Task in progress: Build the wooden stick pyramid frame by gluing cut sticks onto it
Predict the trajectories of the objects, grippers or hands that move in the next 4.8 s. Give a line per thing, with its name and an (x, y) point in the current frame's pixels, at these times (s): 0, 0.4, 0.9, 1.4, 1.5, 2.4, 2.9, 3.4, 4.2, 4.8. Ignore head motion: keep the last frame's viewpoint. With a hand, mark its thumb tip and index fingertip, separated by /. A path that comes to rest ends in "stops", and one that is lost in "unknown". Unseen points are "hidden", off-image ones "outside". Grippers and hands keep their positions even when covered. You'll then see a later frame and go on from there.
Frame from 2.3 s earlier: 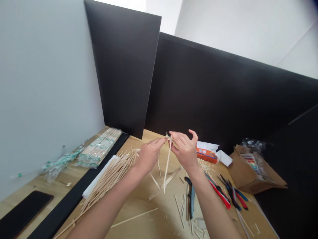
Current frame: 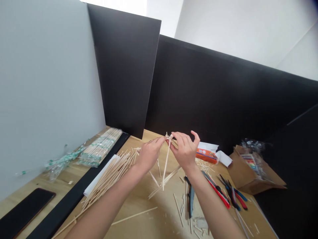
right hand: (171, 139)/(172, 134) (172, 139)/(171, 134) (171, 140)/(168, 134) (171, 141)/(168, 136) (172, 141)/(168, 135) (171, 141)/(170, 134) (171, 141)/(170, 134) (171, 141)/(170, 134) (172, 141)/(170, 133) (183, 149)/(190, 134)

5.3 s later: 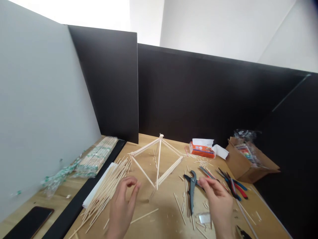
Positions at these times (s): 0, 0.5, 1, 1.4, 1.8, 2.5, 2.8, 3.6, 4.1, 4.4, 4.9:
wooden stick pyramid frame: (157, 163) (157, 163) (155, 162) (160, 158) (160, 162) (159, 164) (158, 163) (161, 163) (160, 155) stops
left hand: (137, 185)/(137, 183) (144, 191)/(147, 187) (134, 162)/(130, 154) (143, 179)/(144, 174) (163, 192)/(170, 192) (136, 171)/(134, 166) (143, 165)/(138, 157) (141, 168)/(143, 165) (141, 173)/(141, 170) (144, 186)/(135, 174) (162, 211)/(163, 210)
right hand: (201, 180)/(201, 181) (171, 197)/(170, 188) (152, 196)/(160, 186) (174, 177)/(174, 174) (179, 166)/(179, 161) (171, 148)/(172, 134) (169, 143)/(167, 134) (178, 148)/(180, 135) (208, 205)/(209, 208) (188, 204)/(185, 204) (166, 215)/(164, 219)

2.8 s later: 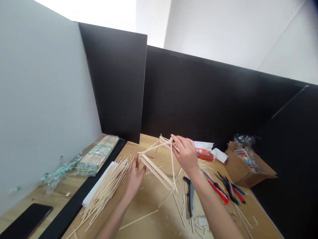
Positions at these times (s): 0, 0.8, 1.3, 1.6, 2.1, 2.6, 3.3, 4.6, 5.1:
wooden stick pyramid frame: (162, 164) (163, 164) (162, 156) (163, 157) (163, 157) (163, 157) (163, 157) (163, 157) (167, 165)
left hand: (145, 165)/(140, 157) (143, 168)/(145, 165) (143, 173)/(143, 170) (146, 187)/(137, 174) (162, 212)/(164, 211) (163, 211)/(164, 210) (159, 215)/(160, 218) (142, 191)/(141, 181) (148, 201)/(154, 199)
right hand: (173, 145)/(171, 136) (182, 149)/(185, 137) (209, 208)/(209, 210) (190, 206)/(186, 206) (167, 217)/(165, 220) (169, 219)/(164, 213) (165, 221)/(161, 216) (168, 217)/(166, 221) (173, 215)/(168, 209)

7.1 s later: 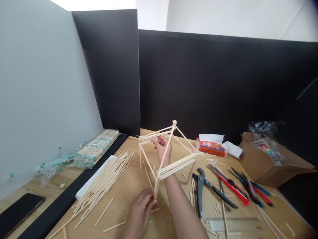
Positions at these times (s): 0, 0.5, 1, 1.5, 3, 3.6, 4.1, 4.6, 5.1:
wooden stick pyramid frame: (165, 159) (166, 159) (166, 159) (166, 160) (166, 160) (165, 155) (162, 151) (162, 149) (170, 151)
left hand: (154, 199)/(157, 199) (154, 199)/(157, 198) (154, 200)/(157, 201) (153, 199)/(157, 201) (153, 200)/(156, 202) (152, 198)/(155, 197) (148, 190)/(148, 189) (145, 186)/(142, 189) (148, 203)/(142, 217)
right hand: (154, 138)/(156, 137) (146, 153)/(145, 154) unknown

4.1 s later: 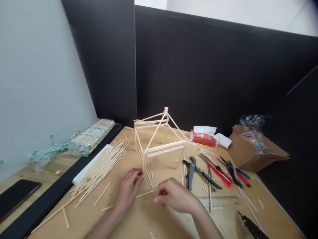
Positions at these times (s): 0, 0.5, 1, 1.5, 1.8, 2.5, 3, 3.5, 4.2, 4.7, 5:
wooden stick pyramid frame: (158, 140) (158, 138) (166, 139) stops
single wooden stick: hidden hidden (191, 196) (191, 196) (191, 196) (207, 189) (231, 177) (201, 167) (172, 137) stops
dark grey cutting shears: (194, 169) (194, 169) (194, 169) (194, 169) (194, 169) (199, 165) (205, 162) stops
left hand: (144, 176)/(144, 174) (141, 172)/(138, 175) (144, 186)/(138, 197) (130, 183)/(116, 179) (135, 182)/(134, 178) (139, 182)/(142, 179) (151, 186)/(156, 182) (182, 144)/(183, 145) (163, 100)/(157, 98) (170, 116)/(168, 108) (171, 117)/(168, 112)
right hand: (155, 200)/(158, 204) (182, 194)/(179, 198) (203, 177)/(205, 181) (227, 168)/(234, 157) (189, 179)/(194, 180) unknown

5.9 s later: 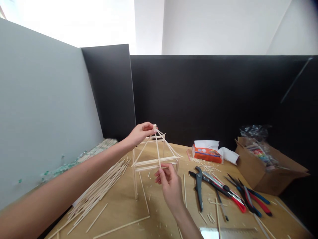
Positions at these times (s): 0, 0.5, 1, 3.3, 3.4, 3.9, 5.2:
grey ballpoint pen: (222, 206) (222, 206) (222, 206) (222, 206) (222, 206) hidden (164, 175)

